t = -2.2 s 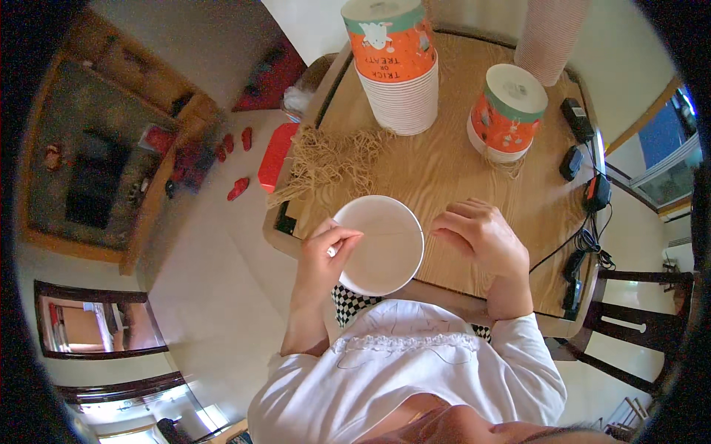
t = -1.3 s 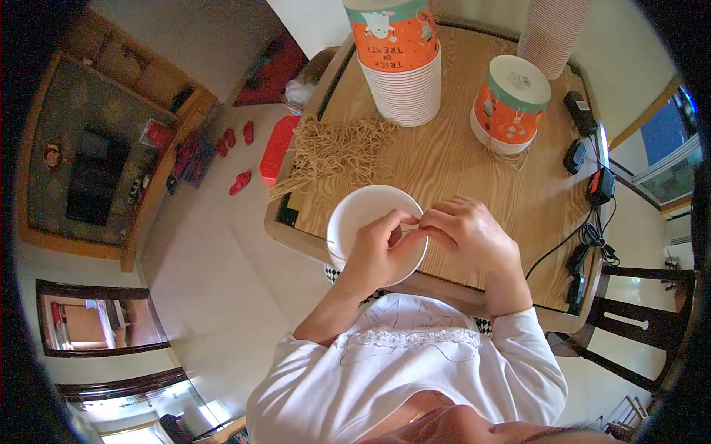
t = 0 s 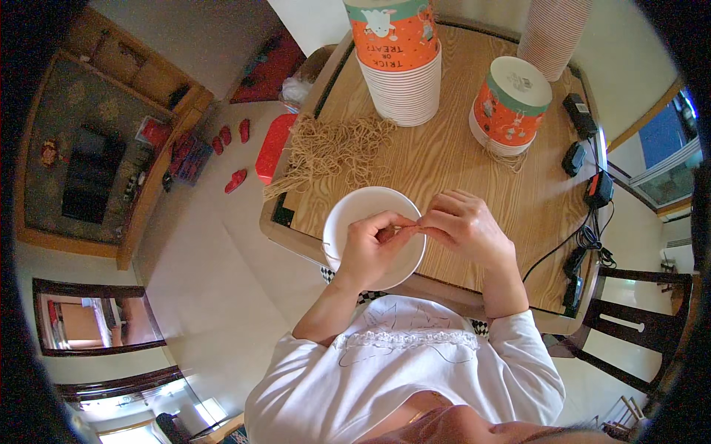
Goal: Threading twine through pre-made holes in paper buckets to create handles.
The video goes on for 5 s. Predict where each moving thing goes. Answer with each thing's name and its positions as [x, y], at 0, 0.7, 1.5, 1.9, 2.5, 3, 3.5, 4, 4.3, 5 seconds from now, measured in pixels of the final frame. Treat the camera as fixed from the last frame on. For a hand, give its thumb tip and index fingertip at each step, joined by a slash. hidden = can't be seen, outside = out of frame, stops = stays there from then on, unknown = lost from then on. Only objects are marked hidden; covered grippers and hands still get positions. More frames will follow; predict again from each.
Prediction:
strand of brown twine: [387, 230] [390, 224] [391, 225] [392, 224] [396, 227] [401, 231] [407, 230] [402, 216] [403, 210] [411, 219]
left hand: [412, 231]/[412, 226] [404, 229]/[402, 225] [408, 227]/[407, 223] [409, 227]/[407, 222] [409, 230]/[408, 223] [410, 235]/[406, 230] [411, 234]/[412, 230] [410, 218]/[412, 217] [408, 212]/[414, 216] [412, 226]/[410, 220]
right hand: [424, 234]/[428, 222] [420, 230]/[424, 216] [427, 229]/[428, 213] [423, 232]/[426, 219] [428, 223]/[431, 216] [432, 230]/[431, 222] [431, 234]/[430, 224] [422, 226]/[422, 204] [419, 218]/[420, 211] [431, 208]/[433, 202]

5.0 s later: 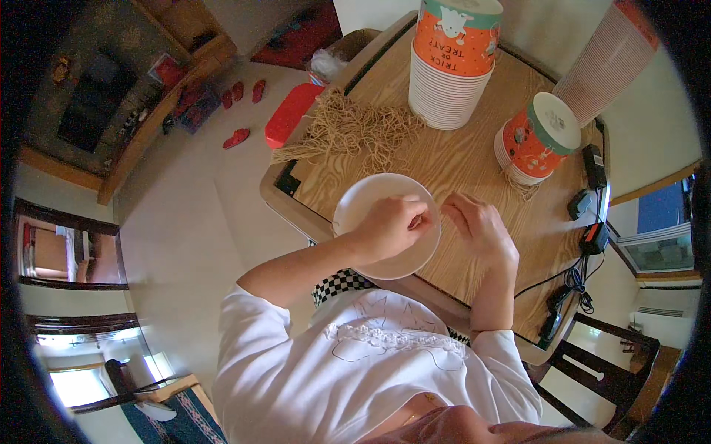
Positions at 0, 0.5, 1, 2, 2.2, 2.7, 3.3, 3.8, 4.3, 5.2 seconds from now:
paper bucket with white interior: [387, 226] [387, 226] [386, 226] [439, 277] [437, 278] [439, 280] [440, 283] [435, 283] stops
strand of brown twine: [428, 219] [430, 224] [431, 222] [412, 252] [415, 270] [419, 243] [409, 246] [408, 270] [402, 274] [404, 279]
left hand: [427, 226]/[427, 219] [428, 229]/[427, 225] [430, 228]/[428, 222] [435, 219]/[435, 219] [435, 217]/[436, 218] [437, 221]/[436, 219] [410, 227]/[406, 226] [419, 228]/[425, 222] [422, 223]/[424, 222] [427, 219]/[428, 221]
right hand: [449, 213]/[452, 208] [448, 229]/[444, 218] [443, 229]/[441, 219] [448, 214]/[449, 209] [449, 209]/[448, 202] [445, 212]/[446, 206] [443, 220]/[443, 216] stops

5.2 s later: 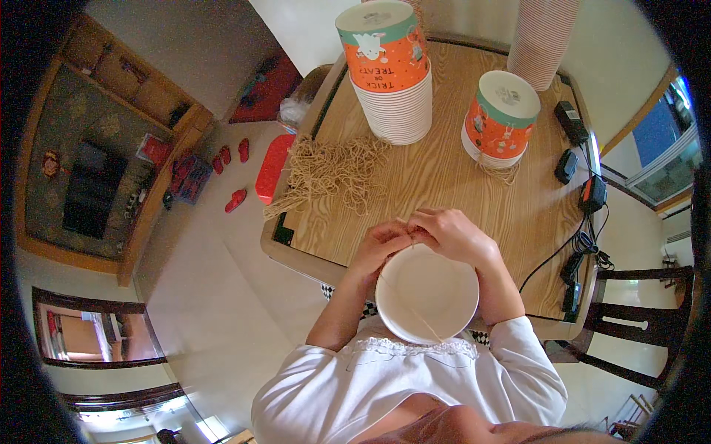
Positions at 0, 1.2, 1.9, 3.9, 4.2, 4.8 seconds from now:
strand of brown twine: [400, 296] [400, 282] [405, 286] [413, 274] stops
left hand: [407, 235]/[409, 236] [402, 238]/[397, 221] [388, 243]/[397, 240] [397, 226]/[399, 223] [399, 228]/[397, 229] [398, 225]/[403, 229]

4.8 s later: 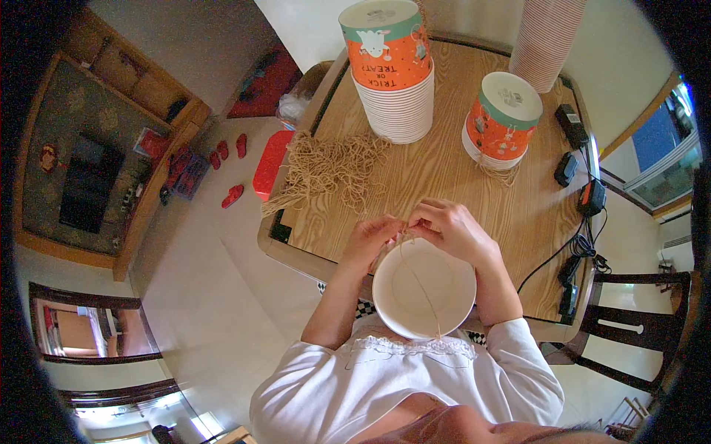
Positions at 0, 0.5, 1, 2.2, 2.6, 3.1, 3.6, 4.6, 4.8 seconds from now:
strand of brown twine: [413, 273] [413, 272] [413, 272] [400, 283] [400, 281] [410, 277] stops

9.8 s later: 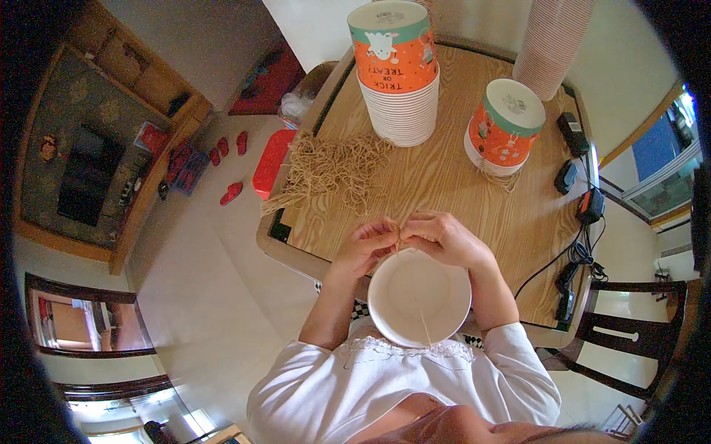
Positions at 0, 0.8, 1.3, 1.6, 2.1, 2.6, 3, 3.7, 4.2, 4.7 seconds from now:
paper bucket with white interior: [420, 296] [421, 292] [420, 292] [422, 294] [420, 287] [420, 281] [418, 283] [418, 288] [425, 288] [425, 297]
strand of brown twine: [411, 283] [416, 279] [415, 281] [413, 287] [407, 274] [395, 274] [416, 273] [410, 278] [419, 279] [420, 288]
left hand: [392, 233]/[392, 231] [400, 229]/[397, 228] [400, 238]/[396, 239] [411, 244]/[407, 244] [401, 231]/[398, 229] [379, 227]/[377, 228] [404, 224]/[403, 220] [398, 218]/[396, 214] [400, 220]/[397, 218] [409, 235]/[413, 224]
right hand: [408, 244]/[407, 240] [411, 230]/[408, 220] [419, 225]/[420, 220] [420, 233]/[420, 227] [411, 230]/[411, 221] [418, 224]/[418, 218] [416, 223]/[416, 217] [404, 217]/[408, 223] [410, 228]/[415, 232] [421, 238]/[423, 244]

